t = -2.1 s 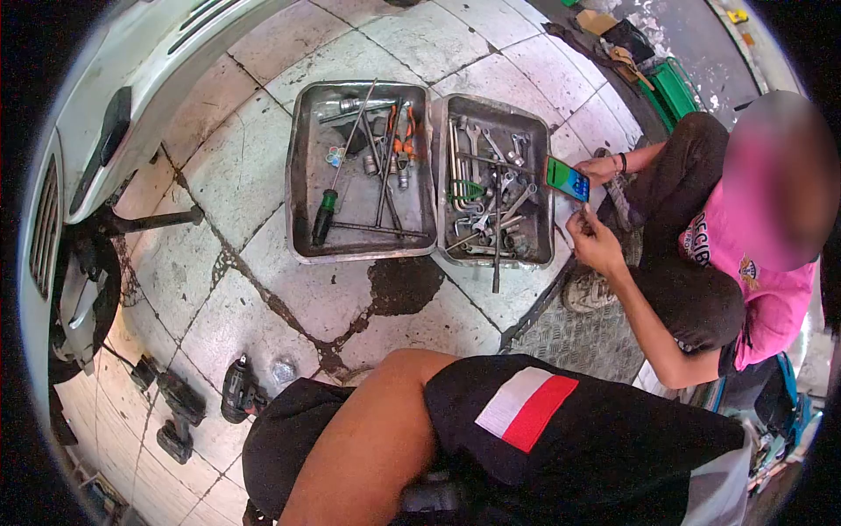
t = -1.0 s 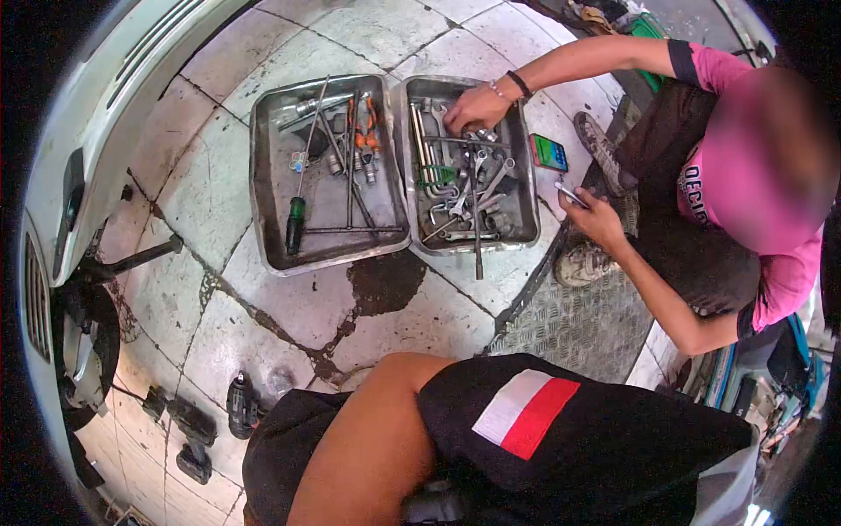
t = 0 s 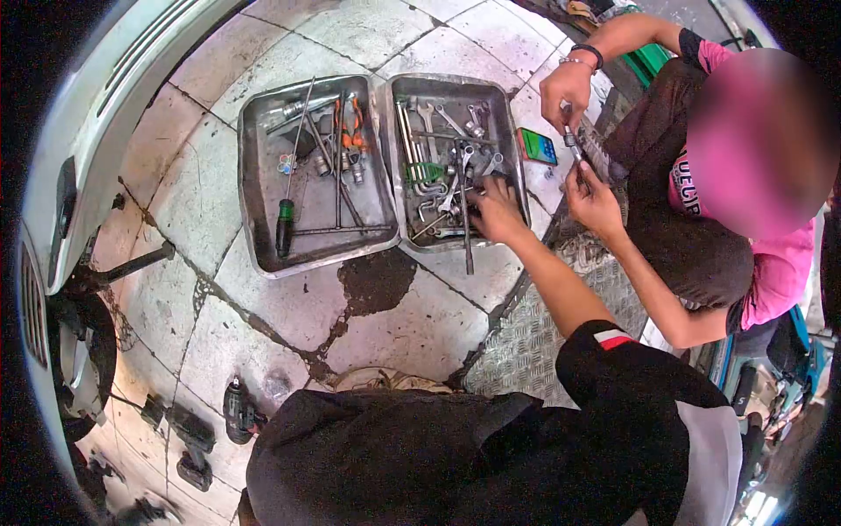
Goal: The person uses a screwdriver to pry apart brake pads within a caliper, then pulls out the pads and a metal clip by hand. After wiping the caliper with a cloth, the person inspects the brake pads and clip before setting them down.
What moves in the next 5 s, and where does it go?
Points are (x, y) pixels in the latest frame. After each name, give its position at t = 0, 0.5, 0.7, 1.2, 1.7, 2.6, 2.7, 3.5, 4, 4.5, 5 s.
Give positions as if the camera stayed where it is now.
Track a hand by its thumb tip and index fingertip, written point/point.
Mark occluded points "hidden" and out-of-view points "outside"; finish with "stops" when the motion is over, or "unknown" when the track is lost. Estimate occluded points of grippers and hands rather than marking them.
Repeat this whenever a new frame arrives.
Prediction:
large metal tool tray: (318, 174) (318, 174) (318, 174) (316, 175) (307, 205) (292, 243) stops
steel socket extension bar: hidden (494, 245) (350, 224) (287, 288) stops
left hand: (260, 502)/(257, 492) (270, 508)/(267, 498) (260, 503)/(257, 491) (266, 509)/(262, 495) (264, 501)/(259, 486) (276, 499)/(267, 487) (279, 502)/(269, 489) (296, 524)/(290, 516) (295, 512)/(288, 502) (235, 466)/(225, 449) (278, 389)/(283, 373)
right hand: (476, 208)/(473, 188) (468, 207)/(478, 209) (332, 195)/(340, 196) (305, 271)/(310, 259) (306, 315)/(311, 287) (334, 398)/(322, 393) (340, 394)/(323, 389) (351, 391)/(331, 385) (363, 379)/(344, 371) (352, 410)/(337, 397) (341, 394)/(330, 372)

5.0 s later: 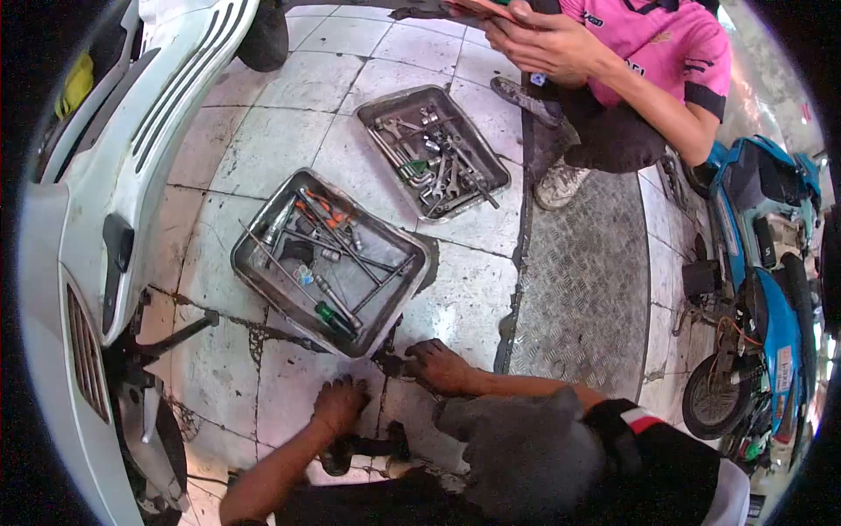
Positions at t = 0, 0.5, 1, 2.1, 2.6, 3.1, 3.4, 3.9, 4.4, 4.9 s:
long green-handled screwdriver: (294, 280) (294, 280) (294, 280) (394, 430) (405, 439) (381, 476) (330, 471) (269, 457) (272, 461) (332, 486)
brake caliper on hose: (238, 488) (238, 488) (238, 488) (235, 488) (278, 516) (268, 446) (267, 453) (283, 473) (286, 479) (274, 449)
left hand: (360, 399)/(359, 384) (346, 438)/(343, 409) (293, 517)/(267, 508) (246, 499)/(234, 482) (264, 509)/(268, 499) (250, 462)/(249, 439) (238, 468)/(237, 434) (246, 479)/(263, 460) (251, 490)/(261, 473) (244, 445)/(249, 438)
right hand: (419, 374)/(402, 358) (445, 418)/(433, 406) (347, 323)/(341, 303) (429, 441)/(429, 423) (436, 452)/(437, 432) (417, 485)/(416, 470) (382, 490)/(379, 477) (294, 505)/(297, 473) (296, 503)/(299, 480) (379, 492)/(376, 485)

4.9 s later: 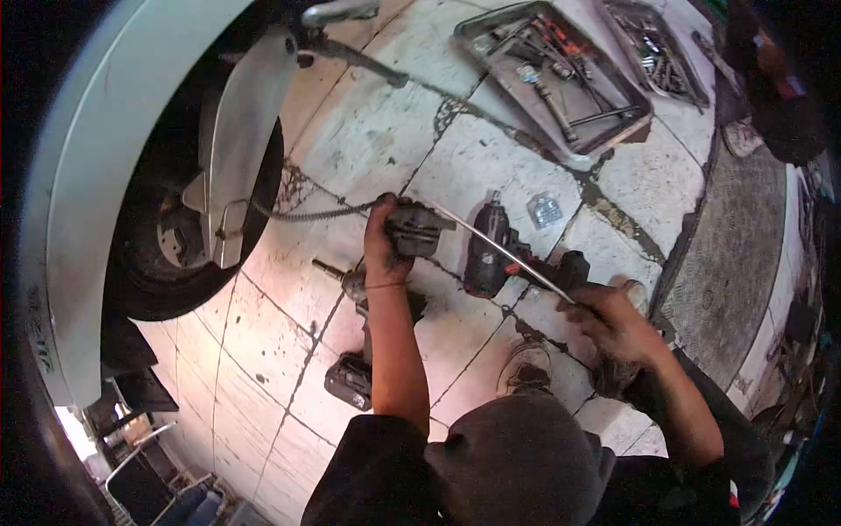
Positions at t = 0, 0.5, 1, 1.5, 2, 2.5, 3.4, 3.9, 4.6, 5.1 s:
long green-handled screwdriver: (523, 266) (518, 274) (517, 264) (501, 296) (523, 256) (520, 231) (530, 277) (535, 283) (514, 293) (586, 247)
brake caliper on hose: (415, 229) (418, 228) (411, 240) (400, 247) (409, 253) (410, 254) (419, 259) (414, 256) (408, 251) (406, 264)
left hand: (386, 197)/(396, 194) (384, 195)/(402, 194) (391, 213)/(392, 214) (381, 222)/(385, 220) (372, 228)/(386, 225) (379, 226)/(388, 224) (392, 235)/(393, 236) (390, 231)/(392, 234) (379, 231)/(389, 229) (376, 239)/(397, 235)
right hand: (570, 306)/(561, 300) (583, 306)/(585, 303) (587, 285)/(590, 285) (554, 321)/(553, 328) (587, 263)/(592, 259) (590, 222)/(597, 209) (570, 292)/(580, 288) (582, 299)/(595, 296) (560, 319)/(565, 323) (630, 258)/(636, 265)

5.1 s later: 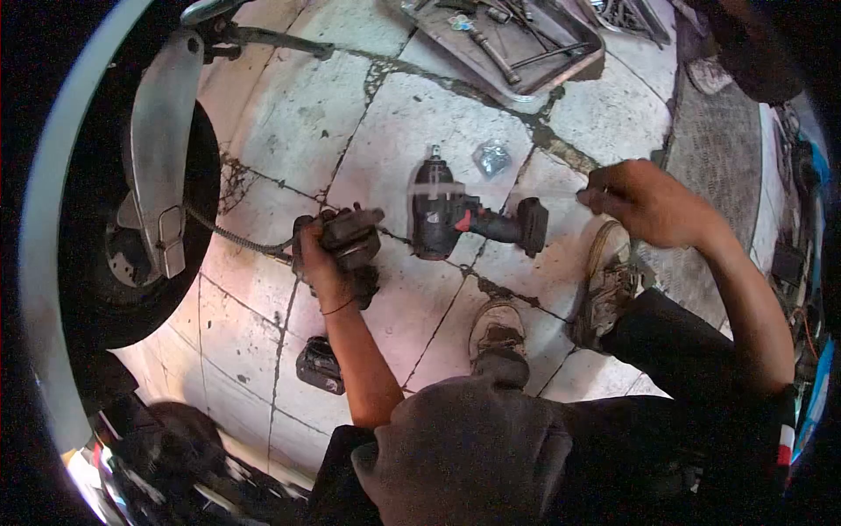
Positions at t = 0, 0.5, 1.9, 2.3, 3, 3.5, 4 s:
long green-handled screwdriver: (539, 192) (524, 156) (578, 166) stops
brake caliper on hose: (347, 238) (353, 258) (344, 276) (363, 198) (356, 198) stops
left hand: (310, 217)/(333, 210) (316, 236)/(338, 218) (314, 244)/(324, 234) (336, 159)/(341, 162) (319, 163)/(327, 171) (315, 166)/(331, 177) (309, 171)/(337, 181)
right hand: (587, 199)/(597, 205) (544, 184)/(534, 169) (498, 35)/(507, 33) (451, 180)/(439, 159) (385, 203)/(390, 195) (379, 207)/(385, 197) (371, 213)/(378, 198)

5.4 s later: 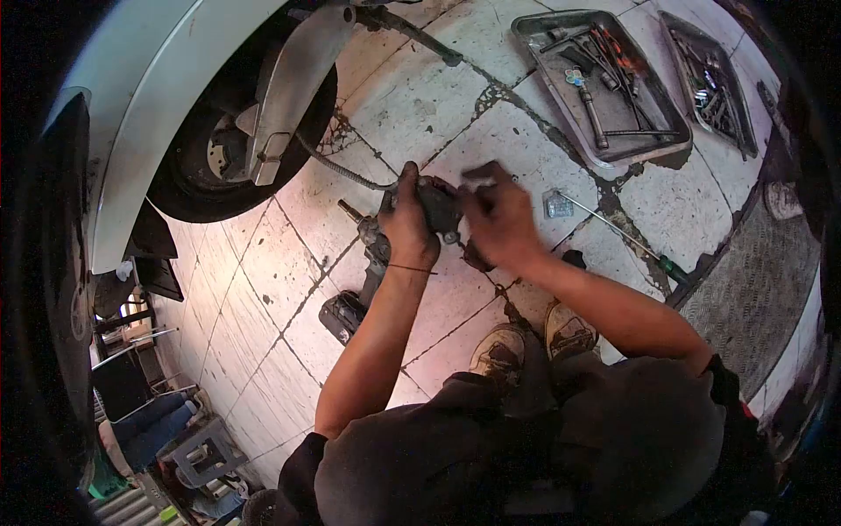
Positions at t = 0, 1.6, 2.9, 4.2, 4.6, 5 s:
brake caliper on hose: (435, 209) (408, 233) (403, 241) (395, 246) stops
small black square caliper cover: (484, 172) (537, 166) stops
left hand: (410, 167)/(420, 172) (370, 194)/(397, 190) (361, 206)/(394, 191) (336, 212)/(365, 209) (340, 210)/(366, 212) (348, 214)/(372, 214)
right hand: (469, 190)/(470, 177) (450, 226)/(457, 218) (444, 225)/(442, 211) (432, 227)/(435, 212) (423, 226)/(425, 209) (423, 229)/(430, 215)

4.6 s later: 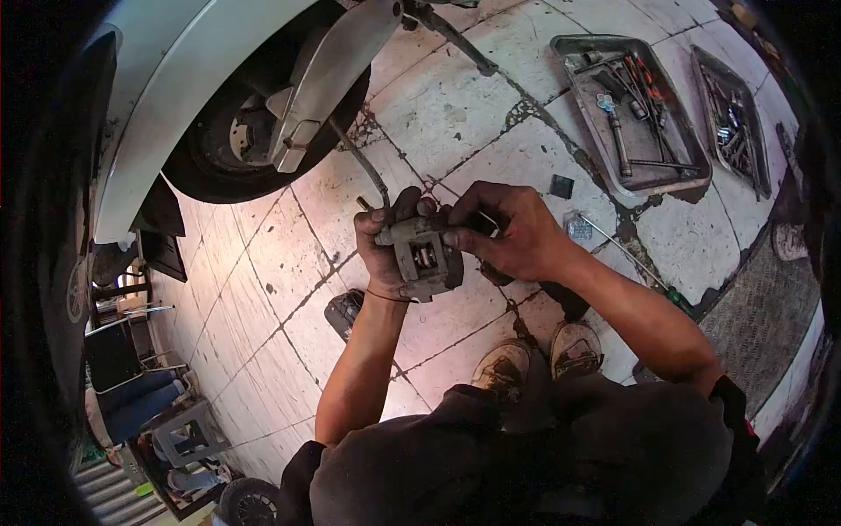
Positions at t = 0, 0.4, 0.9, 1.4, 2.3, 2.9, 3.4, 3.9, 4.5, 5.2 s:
small thin metal hex key: (486, 224) (477, 228) (494, 245) hidden hidden (473, 252) (477, 242) (475, 240) (472, 239) (467, 248)
left hand: (372, 209)/(398, 215) (378, 214)/(402, 216) (390, 212)/(407, 217) (399, 211)/(412, 213) (391, 213)/(413, 215) (449, 257)/(437, 224) stops
right hand: (457, 237)/(460, 219) (456, 239)/(464, 226) (472, 249)/(477, 243) (471, 248)/(476, 243) (471, 247)/(477, 241) (488, 258)/(484, 244) (507, 247)/(494, 231) (489, 246)/(490, 237) (486, 245)/(492, 240) (480, 248)/(495, 250)

